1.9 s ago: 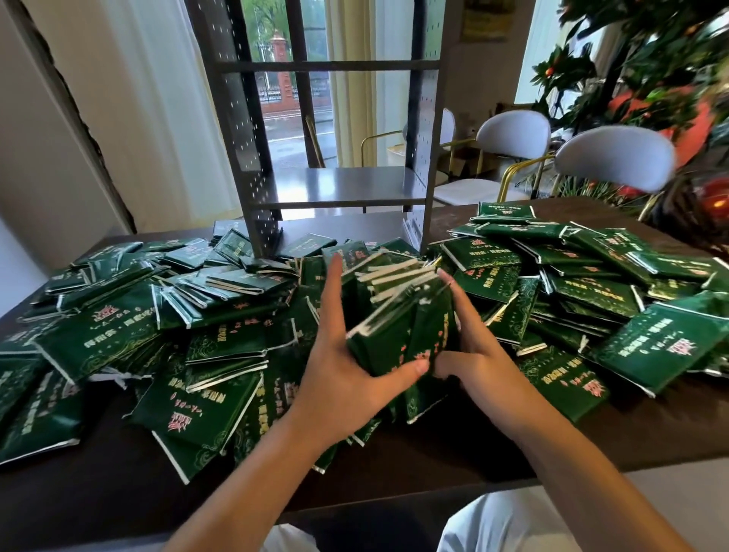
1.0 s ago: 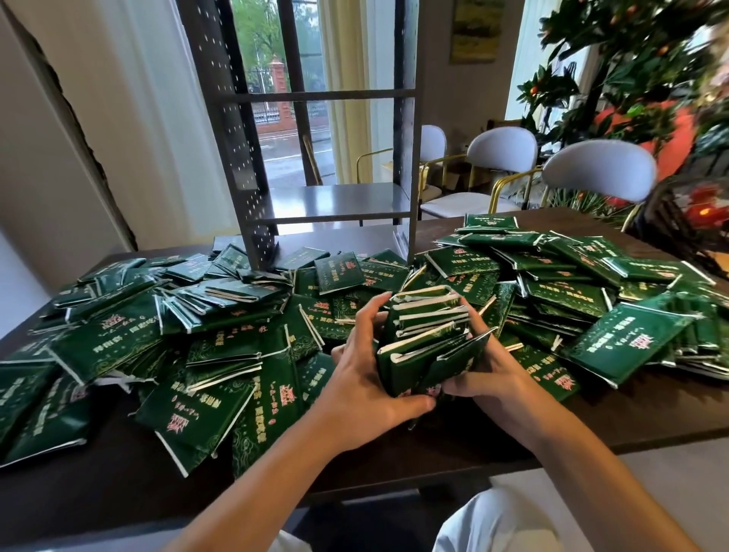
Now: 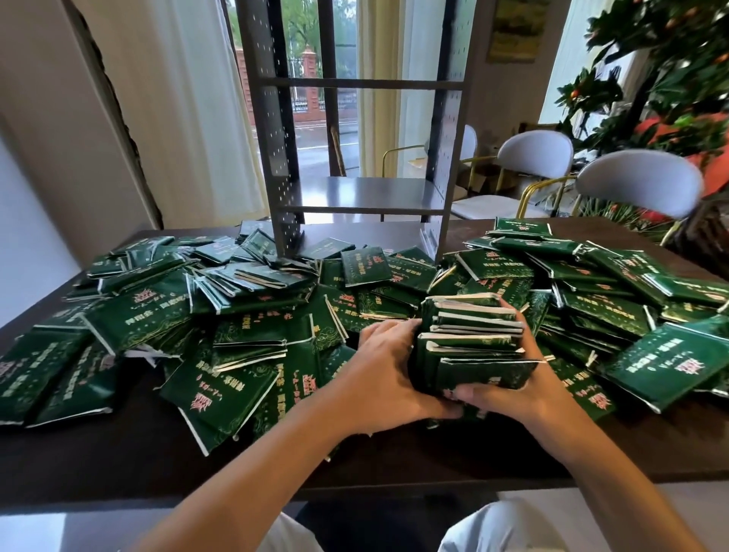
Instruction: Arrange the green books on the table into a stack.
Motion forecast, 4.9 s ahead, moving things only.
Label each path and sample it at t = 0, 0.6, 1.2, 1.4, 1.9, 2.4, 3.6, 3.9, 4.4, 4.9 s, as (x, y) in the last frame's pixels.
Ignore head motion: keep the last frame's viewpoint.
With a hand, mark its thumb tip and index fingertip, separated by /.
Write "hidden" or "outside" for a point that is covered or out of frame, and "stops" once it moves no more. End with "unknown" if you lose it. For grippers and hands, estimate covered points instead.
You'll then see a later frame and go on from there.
stack of green books: (470, 347) (466, 342) (463, 346) (458, 349) (469, 347) (474, 341) (480, 327) (466, 349) (466, 350) (466, 356)
green book: (337, 363) (337, 363) (384, 363) (379, 369) (386, 362) (384, 352) (443, 373) (459, 384) hidden hidden
green book: hidden hidden hidden hidden hidden (376, 406) (376, 406) (376, 406) (376, 406) (377, 383)
left hand: (460, 414)/(454, 335) (456, 414)/(433, 277) (398, 384)/(395, 314) (382, 390)/(379, 331) (405, 355)/(399, 313) (403, 366)/(377, 293) (461, 387)/(435, 293) (482, 406)/(431, 266) (450, 436)/(420, 277) (398, 414)/(393, 334)
right hand: (458, 404)/(476, 304) (447, 394)/(509, 280) (443, 389)/(478, 293) (441, 397)/(478, 293) (449, 389)/(512, 287) (450, 381)/(522, 277) (472, 352)/(516, 284) (523, 350)/(515, 280) (443, 421)/(503, 296) (440, 400)/(503, 292)

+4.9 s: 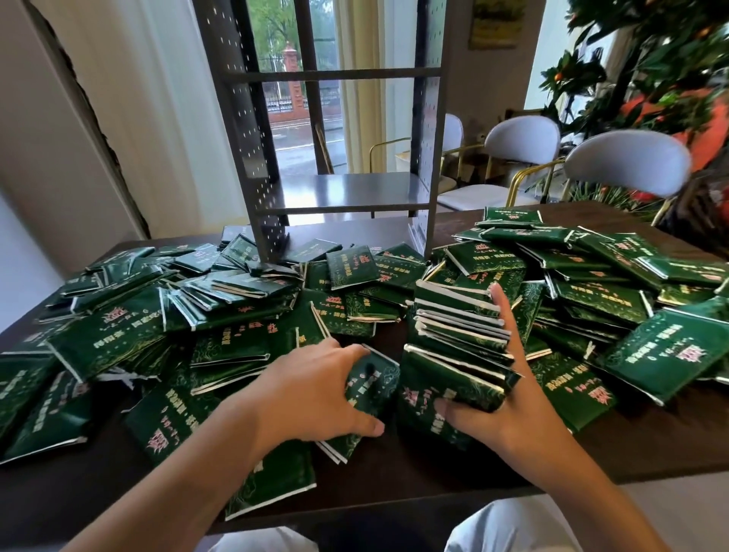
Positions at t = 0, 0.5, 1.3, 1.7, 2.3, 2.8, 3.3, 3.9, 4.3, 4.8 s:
stack of green books: (458, 359) (462, 346) (431, 335) (404, 339) (404, 345) (401, 348) (397, 357) (399, 359) (402, 355) (419, 333)
green book: (362, 396) (356, 326) (391, 379) (379, 389) hidden hidden hidden hidden hidden hidden
green book: (273, 472) (273, 472) (273, 472) (273, 472) (273, 472) (273, 472) (273, 472) (300, 427) (299, 432) (329, 378)
left hand: (390, 423)/(382, 337) (365, 327)/(358, 328) (397, 412)/(386, 323) (391, 412)/(369, 285) (391, 420)/(365, 292) (381, 429)/(331, 302) (341, 403)/(336, 350) (337, 429)/(348, 375) (315, 396)/(306, 319) (330, 360)/(334, 337)
right hand: (432, 407)/(492, 288) (440, 387)/(514, 287) (427, 379)/(497, 271) (446, 377)/(433, 271) (400, 428)/(424, 285) (385, 420)/(420, 294) (380, 415)/(422, 284) (380, 413)/(428, 283) (382, 402)/(439, 280) (384, 382)/(468, 269)

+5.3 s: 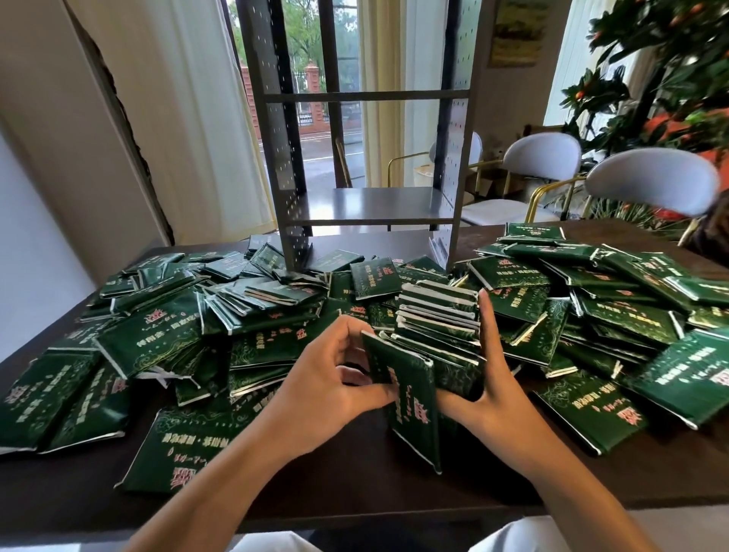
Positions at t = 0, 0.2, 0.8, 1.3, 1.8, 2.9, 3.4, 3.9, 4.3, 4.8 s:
stack of green books: (439, 341) (441, 338) (430, 349) (431, 350) (431, 353) (425, 364) (421, 348) (434, 393) (419, 393) (421, 385)
green book: (407, 396) (410, 395) (411, 373) (426, 376) (427, 382) (419, 394) hidden hidden hidden hidden
left hand: (396, 392)/(383, 349) (401, 400)/(387, 337) (413, 394)/(394, 308) (409, 408)/(416, 290) (406, 412)/(409, 282) (400, 426)/(386, 290) (431, 353)/(426, 336) (435, 337)/(425, 357) (421, 344)/(435, 361) (360, 295)/(357, 297)
right hand: (419, 391)/(485, 291) (421, 395)/(481, 283) (411, 415)/(462, 301) (414, 420)/(469, 296) (422, 428)/(474, 295) (409, 429)/(466, 293) (406, 385)/(410, 308) (451, 351)/(443, 339) (418, 333)/(419, 323) (428, 331)/(443, 313)

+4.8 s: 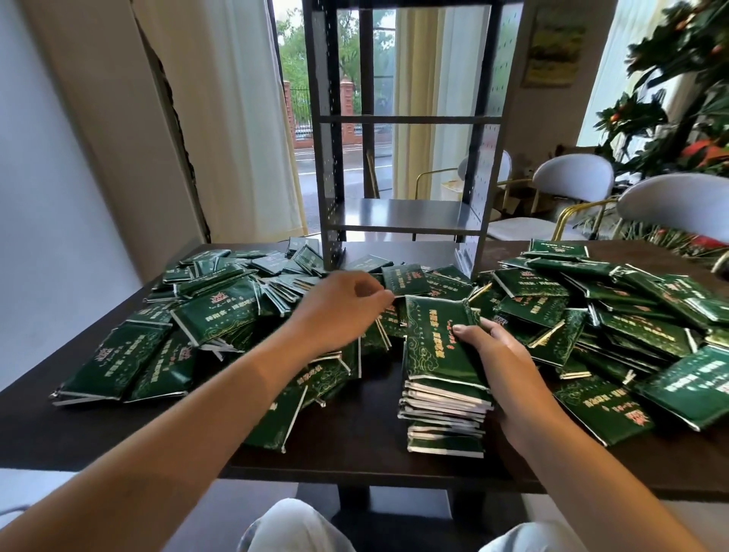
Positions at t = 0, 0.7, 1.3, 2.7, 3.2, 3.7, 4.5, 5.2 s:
green book: (532, 311) (532, 311) (532, 311) (532, 311) (538, 307) (520, 283) (445, 328) (450, 329)
green book: hidden hidden hidden hidden hidden (508, 320) (509, 322) (511, 305)
left hand: (397, 289)/(393, 292) (370, 369)/(383, 326) (360, 283)/(384, 224) (443, 330)/(409, 287) (439, 331)/(408, 285) (445, 329)/(410, 290) (439, 312)/(411, 283) (439, 308)/(413, 286)
right hand: (454, 325)/(467, 312) (454, 324)/(463, 315) (454, 325)/(463, 316) (450, 316)/(450, 312) (514, 330)/(519, 297) (522, 294)/(520, 260) (498, 328)/(496, 293) (517, 313)/(520, 290)

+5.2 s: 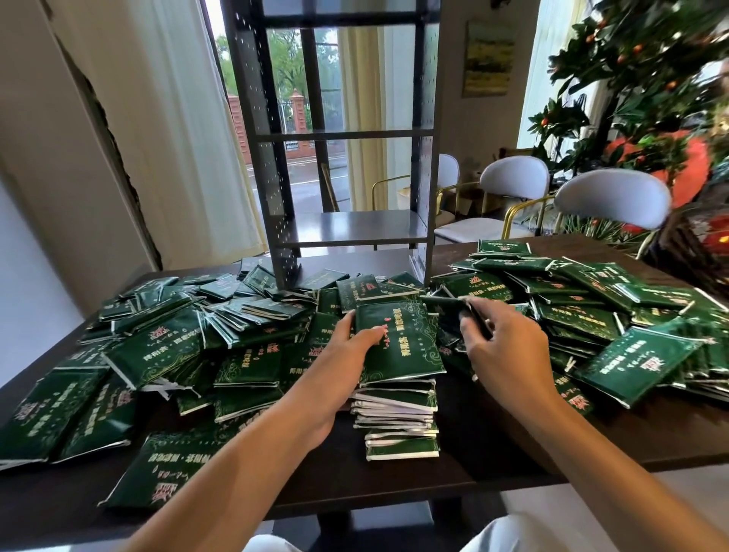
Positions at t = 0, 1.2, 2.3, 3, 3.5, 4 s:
stack of green books: (398, 381) (401, 373) (401, 374) (398, 333) (396, 377) (390, 338)
green book: (456, 310) (401, 335) (403, 335) hidden hidden hidden
left hand: (385, 321)/(362, 300) (375, 320)/(362, 296) (389, 332)/(417, 354) (402, 358)/(397, 312) (403, 440)/(368, 339) (395, 327)/(411, 332)
right hand: (461, 316)/(463, 293) (406, 324)/(434, 298) (415, 312)/(390, 340) (396, 333)/(406, 293) (388, 393)/(436, 297) (407, 287)/(379, 315)

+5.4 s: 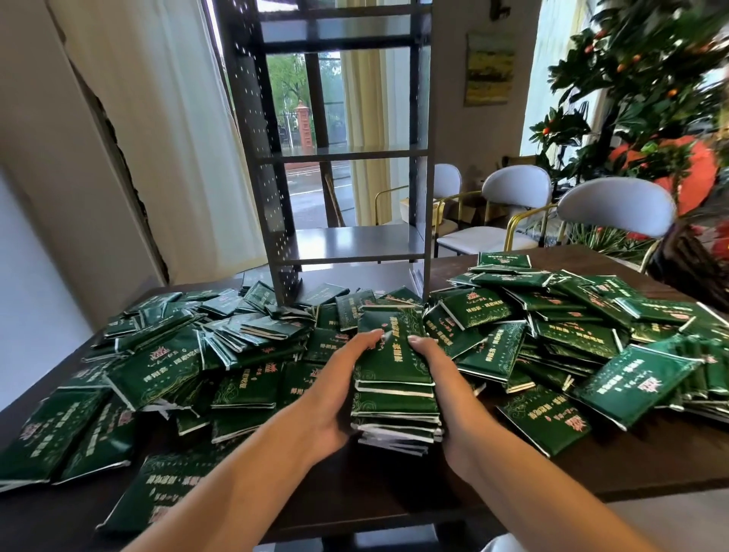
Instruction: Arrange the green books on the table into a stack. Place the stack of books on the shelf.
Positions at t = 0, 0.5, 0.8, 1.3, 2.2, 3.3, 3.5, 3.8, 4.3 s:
stack of green books: (395, 378) (350, 279) (323, 233) (318, 212) (293, 214) stops
left hand: (387, 334)/(413, 363) (339, 223)/(363, 257) (290, 207)/(311, 222) (306, 179)/(324, 193) (273, 210)/(285, 224) (277, 190)/(296, 214) (277, 197)/(296, 219) (277, 194)/(297, 220) (278, 200)/(295, 223)
right hand: (404, 338)/(387, 358) (360, 234)/(339, 271) (325, 191)/(313, 207) (319, 179)/(306, 206) (290, 177)/(294, 198) (305, 171)/(311, 193) (307, 175)/(301, 195) (304, 181)/(307, 196) (308, 177)/(308, 188)

